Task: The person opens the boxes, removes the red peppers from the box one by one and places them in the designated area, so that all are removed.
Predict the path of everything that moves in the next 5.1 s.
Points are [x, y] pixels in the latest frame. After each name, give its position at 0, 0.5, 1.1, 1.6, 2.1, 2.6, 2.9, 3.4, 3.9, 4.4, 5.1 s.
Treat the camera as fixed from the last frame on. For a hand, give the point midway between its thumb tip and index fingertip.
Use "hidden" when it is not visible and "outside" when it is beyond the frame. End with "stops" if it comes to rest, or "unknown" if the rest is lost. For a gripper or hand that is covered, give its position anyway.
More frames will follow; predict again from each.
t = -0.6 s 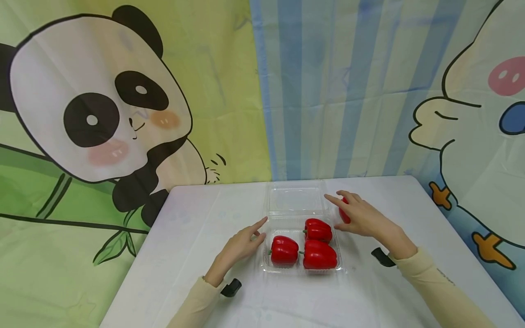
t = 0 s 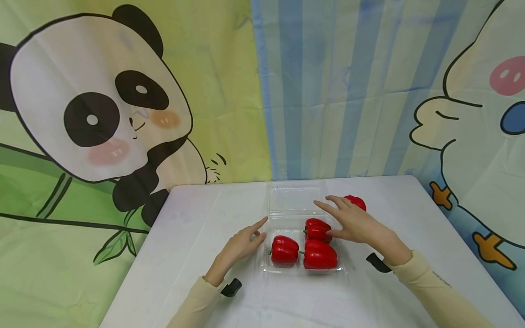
right hand: [322, 221] [312, 227] [297, 234] [289, 246] [286, 254] [283, 258] stops

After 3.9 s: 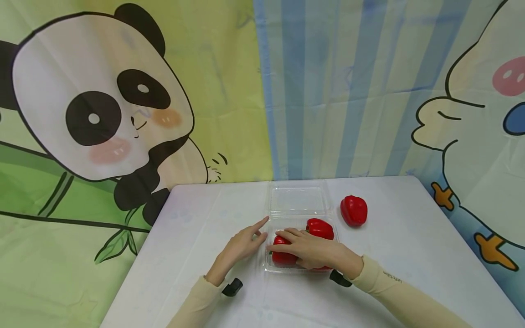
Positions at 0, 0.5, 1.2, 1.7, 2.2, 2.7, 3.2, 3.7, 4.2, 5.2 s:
red bell pepper: [285, 250] [286, 249] [286, 250] [286, 246] [287, 242] [288, 241] [290, 239] [295, 235] [298, 231] [309, 226]
right hand: [281, 259] [281, 259] [281, 258] [282, 255] [284, 252] [285, 252] [288, 251] [292, 246] [294, 243] [306, 238]

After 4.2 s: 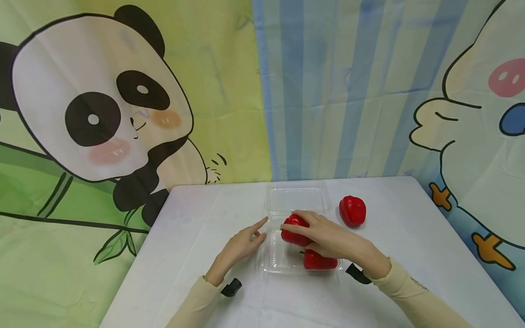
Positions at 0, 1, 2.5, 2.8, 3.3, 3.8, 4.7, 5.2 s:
red bell pepper: [297, 231] [308, 226] [328, 221] [333, 221] [341, 221] [351, 222] [370, 221] [377, 221]
right hand: [293, 243] [305, 238] [324, 232] [329, 231] [338, 230] [349, 229] [365, 228] [372, 226]

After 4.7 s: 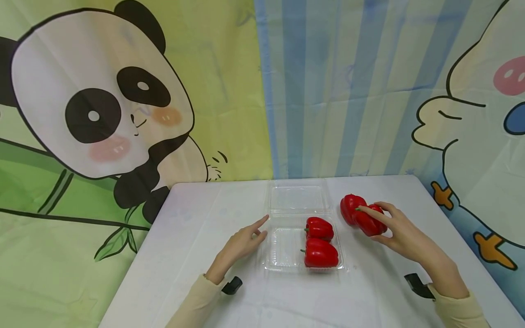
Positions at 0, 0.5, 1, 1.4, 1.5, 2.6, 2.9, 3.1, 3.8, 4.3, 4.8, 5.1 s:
red bell pepper: [372, 220] [379, 220] [383, 219] [384, 217] [384, 217] [380, 212] stops
right hand: [366, 227] [373, 226] [378, 221] [379, 218] [379, 218] [374, 211] stops

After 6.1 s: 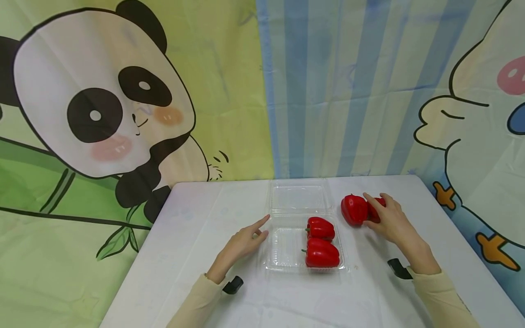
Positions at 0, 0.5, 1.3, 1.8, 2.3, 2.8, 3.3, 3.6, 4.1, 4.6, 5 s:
right hand: [364, 211] [359, 215] [349, 220] [342, 221] [336, 225] [329, 229] [323, 235] [321, 236] stops

